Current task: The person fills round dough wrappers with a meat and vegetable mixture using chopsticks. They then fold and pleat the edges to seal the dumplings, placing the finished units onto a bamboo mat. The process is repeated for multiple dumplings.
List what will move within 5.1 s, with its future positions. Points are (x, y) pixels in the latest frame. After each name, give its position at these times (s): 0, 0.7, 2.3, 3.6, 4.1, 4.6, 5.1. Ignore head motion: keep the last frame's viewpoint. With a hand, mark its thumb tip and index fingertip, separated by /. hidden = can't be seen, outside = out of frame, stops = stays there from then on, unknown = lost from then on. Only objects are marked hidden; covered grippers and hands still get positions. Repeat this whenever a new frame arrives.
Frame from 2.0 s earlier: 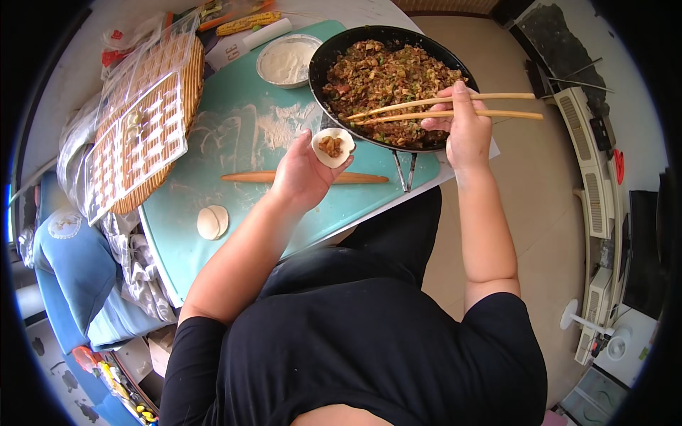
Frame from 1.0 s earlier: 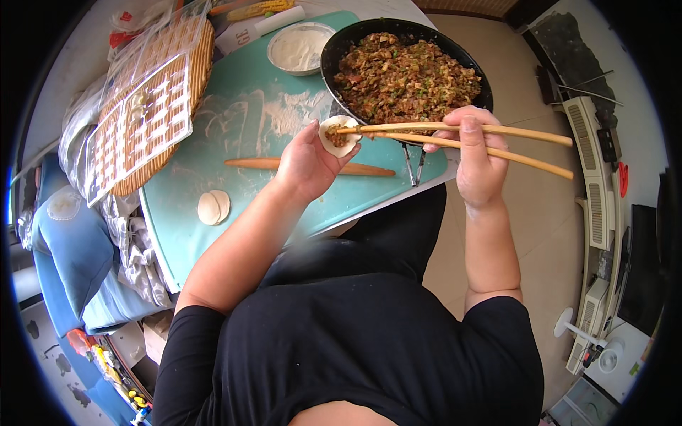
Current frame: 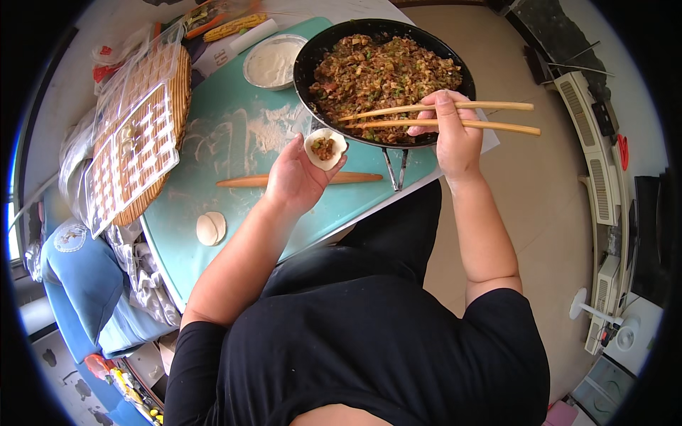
pair of long wooden chopsticks: (441, 114) (440, 125) (371, 163) (489, 124) (466, 117) (446, 112) (425, 139)
round dumpling wrapper with filling: (325, 148) (321, 144) (273, 217) (297, 202) (309, 194) (326, 173) (311, 187)
left hand: (299, 134)/(327, 131) (293, 130)/(323, 125) (232, 198)/(278, 192) (260, 183)/(303, 180) (273, 175)/(315, 174) (292, 150)/(335, 151) (270, 165)/(318, 164)
right hand: (444, 93)/(425, 100) (462, 104)/(436, 110) (424, 109)/(395, 132) (515, 108)/(494, 109) (488, 97)/(471, 103) (502, 100)/(484, 105) (491, 101)/(461, 115)

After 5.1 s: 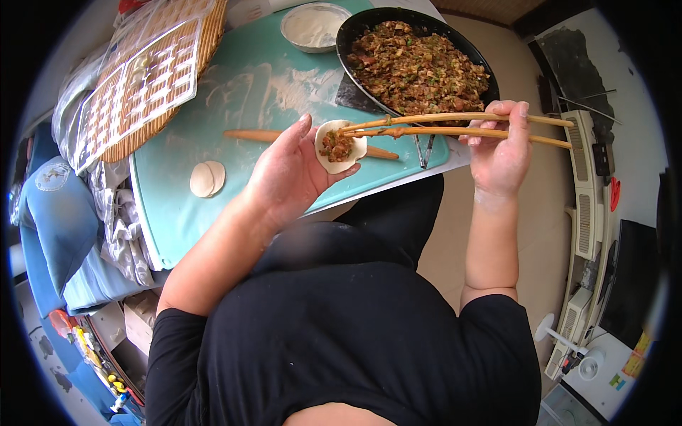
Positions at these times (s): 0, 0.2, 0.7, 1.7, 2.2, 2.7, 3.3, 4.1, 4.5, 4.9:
pair of long wooden chopsticks: (460, 125) (445, 124) (428, 120) (415, 124) (413, 121) (399, 122) (480, 133) (475, 140) stops
round dumpling wrapper with filling: (340, 146) (333, 151) (318, 156) (316, 175) (314, 175) (310, 172) (289, 166) (252, 177) (235, 188) (234, 188)
left hand: (304, 113)/(351, 125) (295, 115)/(344, 126) (273, 123)/(327, 130) (280, 136)/(333, 150) (275, 136)/(329, 150) (268, 136)/(324, 147) (283, 152)/(298, 143) (226, 163)/(259, 155) (212, 178)/(239, 168) unknown
right hand: (525, 106)/(499, 111) (500, 99)/(475, 109) (494, 96)/(470, 103) (482, 72)/(456, 91) (488, 73)/(460, 89) (469, 72)/(442, 90) (489, 113)/(479, 113) (360, 141)/(361, 136) (359, 131)/(363, 126) (431, 59)/(436, 61)

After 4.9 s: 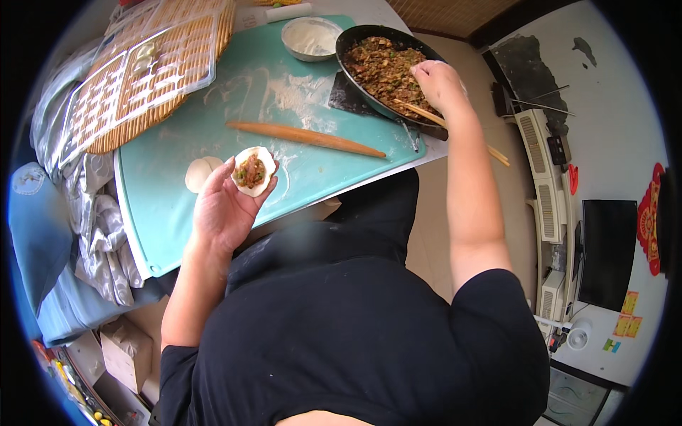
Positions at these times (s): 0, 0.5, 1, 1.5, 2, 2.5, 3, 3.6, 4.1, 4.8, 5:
round dumpling wrapper with filling: (248, 173) (250, 172) (269, 172) (267, 181) (263, 186) (270, 189) (270, 194) (275, 202) (275, 204) (274, 191) (272, 191)
right hand: (415, 68)/(417, 70) (414, 73)/(418, 73) (293, 196)/(283, 186) (293, 202)/(279, 195) (286, 199)/(278, 195) (293, 205)/(285, 200) (290, 206)/(286, 200) (294, 203)/(296, 195) (295, 205)/(294, 181) (396, 72)/(401, 70) (396, 75)/(394, 77)

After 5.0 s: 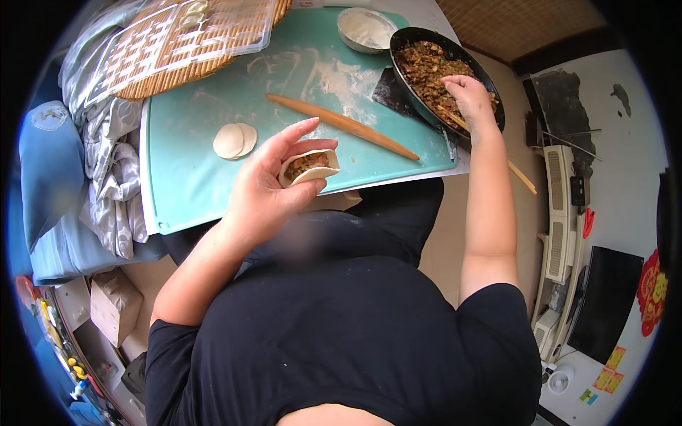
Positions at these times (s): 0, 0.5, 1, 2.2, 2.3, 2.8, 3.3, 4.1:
left hand: (318, 184)/(316, 122) (323, 184)/(321, 118) (329, 185)/(308, 109) (326, 186)/(316, 150) (325, 184)/(317, 150) (325, 187)/(323, 146) (321, 191)/(320, 143) (315, 186)/(312, 141)
right hand: (445, 83)/(442, 85) (436, 83)/(441, 73) (334, 181)/(331, 153) (330, 172)/(324, 161) (331, 173)/(325, 159) (354, 157)/(350, 148) (364, 150)/(364, 148) (338, 176)/(342, 170)

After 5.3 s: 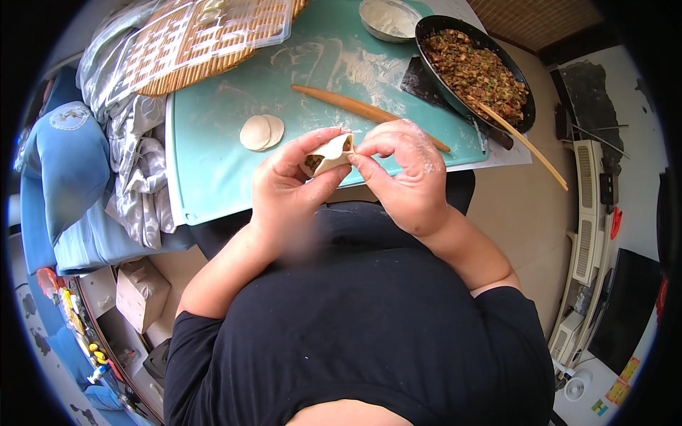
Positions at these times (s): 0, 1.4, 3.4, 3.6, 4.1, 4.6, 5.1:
round dumpling wrapper with filling: (330, 155) (333, 167) (359, 137) (358, 138) (358, 140) (354, 149) (361, 143)
left hand: (346, 169)/(340, 131) (350, 177)/(346, 144) (349, 156)/(338, 138) (344, 153)/(336, 139) (334, 148)/(333, 136) (331, 143)/(331, 138) (343, 155)/(339, 134)
right hand: (358, 160)/(366, 150) (352, 167)/(349, 149) (356, 154)/(354, 118) (354, 156)/(353, 120) (354, 152)/(353, 121) (360, 157)/(349, 135) (360, 151)/(351, 128)

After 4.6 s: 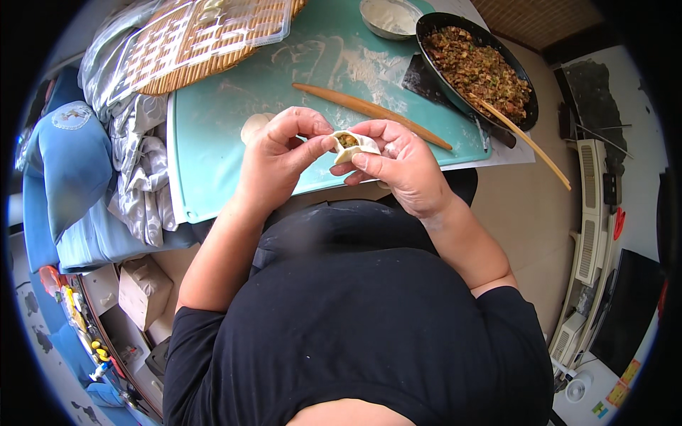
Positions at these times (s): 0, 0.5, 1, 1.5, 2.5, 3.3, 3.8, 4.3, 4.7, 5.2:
left hand: (331, 140)/(330, 136) (343, 153)/(338, 132) (336, 150)/(339, 135) (345, 160)/(351, 128) (350, 161)/(354, 131) (349, 167)/(349, 130) (342, 157)/(349, 123) (323, 150)/(334, 113) (335, 154)/(342, 128) (336, 157)/(339, 140)
right hand: (359, 154)/(349, 132) (359, 149)/(351, 126) (355, 152)/(347, 129) (365, 158)/(347, 129) (361, 159)/(340, 133) (357, 164)/(336, 138) (357, 160)/(334, 134) (359, 152)/(333, 130) (355, 155)/(335, 128) (354, 155)/(327, 139)

